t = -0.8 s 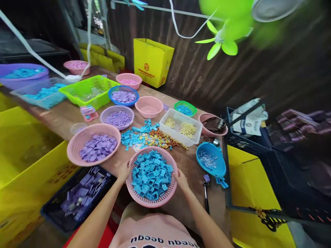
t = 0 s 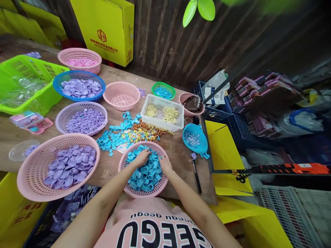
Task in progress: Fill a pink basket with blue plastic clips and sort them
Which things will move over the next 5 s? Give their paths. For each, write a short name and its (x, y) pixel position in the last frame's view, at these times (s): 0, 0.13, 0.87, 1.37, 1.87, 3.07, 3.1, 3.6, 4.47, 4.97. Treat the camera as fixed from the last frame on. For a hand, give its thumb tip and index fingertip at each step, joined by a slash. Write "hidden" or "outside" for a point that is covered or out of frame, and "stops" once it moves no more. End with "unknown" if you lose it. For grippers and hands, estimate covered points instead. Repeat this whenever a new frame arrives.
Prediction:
pink basket full of blue clips: (145, 169) (145, 168) (138, 163) stops
left hand: (147, 155)/(151, 154) (144, 153)/(147, 150) (141, 170)/(147, 164) (120, 153)/(121, 149) unknown
right hand: (163, 161)/(158, 157) (162, 161)/(159, 159) (155, 158)/(155, 157) (157, 158)/(156, 158) (161, 158)/(160, 159) (149, 144)/(148, 143) (148, 143)/(147, 142) (166, 144)/(167, 143) (150, 152)/(147, 146) unknown

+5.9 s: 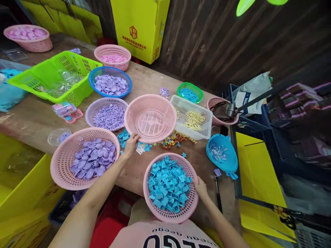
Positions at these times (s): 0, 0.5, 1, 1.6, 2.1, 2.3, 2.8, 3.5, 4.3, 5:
pink perforated sorting basket: (151, 118) (149, 134) stops
left hand: (138, 138)/(142, 138) (138, 157)/(142, 146) (169, 161)/(170, 163) (166, 189)/(167, 181) (154, 148)/(150, 139) (159, 173)/(161, 167) (167, 191)/(167, 181) (146, 144)/(143, 137) (157, 175)/(156, 180) (160, 176)/(161, 171)
right hand: (192, 178)/(191, 179) (180, 176)/(179, 171) (186, 170)/(185, 173) (182, 170)/(184, 172) (177, 151)/(176, 149) (178, 178)/(179, 176) (177, 180)/(174, 177) (161, 135)/(161, 133) (175, 175)/(172, 174) (178, 171)/(178, 171)

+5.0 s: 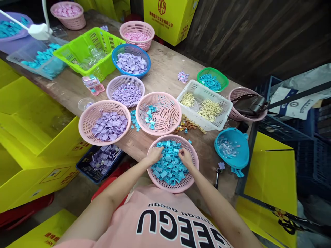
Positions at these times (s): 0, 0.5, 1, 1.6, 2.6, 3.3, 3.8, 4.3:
left hand: (161, 154)/(164, 150) (164, 146)/(160, 152) (154, 121)/(153, 127) (168, 146)/(169, 142) (160, 147)/(164, 145) (168, 154)/(166, 152) (163, 148)/(169, 145) (163, 149)/(167, 148)
right hand: (179, 154)/(179, 154) (171, 157)/(168, 154) (174, 153)/(176, 148) (177, 146)/(177, 144) (170, 148)/(167, 145) (165, 156)/(165, 153) (173, 136)/(172, 134) (176, 145)/(178, 146)

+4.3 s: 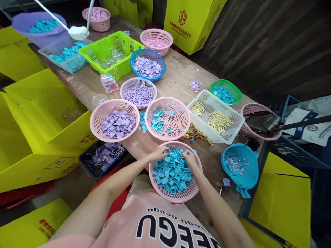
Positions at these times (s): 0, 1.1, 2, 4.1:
left hand: (167, 155)/(171, 154) (165, 144)/(169, 143) (158, 162)/(163, 161) unknown
right hand: (181, 153)/(183, 154) (181, 150)/(182, 151) (178, 151)/(176, 151) (183, 167)/(184, 161)

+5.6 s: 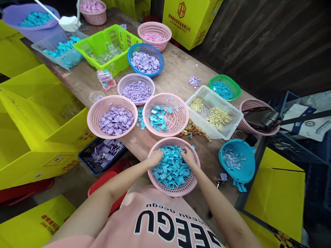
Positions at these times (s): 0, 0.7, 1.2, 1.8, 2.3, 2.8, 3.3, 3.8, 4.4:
left hand: (161, 156)/(163, 155) (164, 171)/(167, 164) (158, 165)/(161, 162) (165, 157)/(159, 157) (163, 123)/(161, 125) (158, 170)/(161, 169) (157, 172)/(158, 173) unknown
right hand: (182, 153)/(180, 150) (177, 160)/(176, 160) (175, 129)/(174, 131) (176, 167)/(173, 164) (168, 156)/(167, 157) (174, 162)/(171, 160) (177, 164)/(176, 166) (180, 173)/(176, 167) (176, 172)/(178, 166)

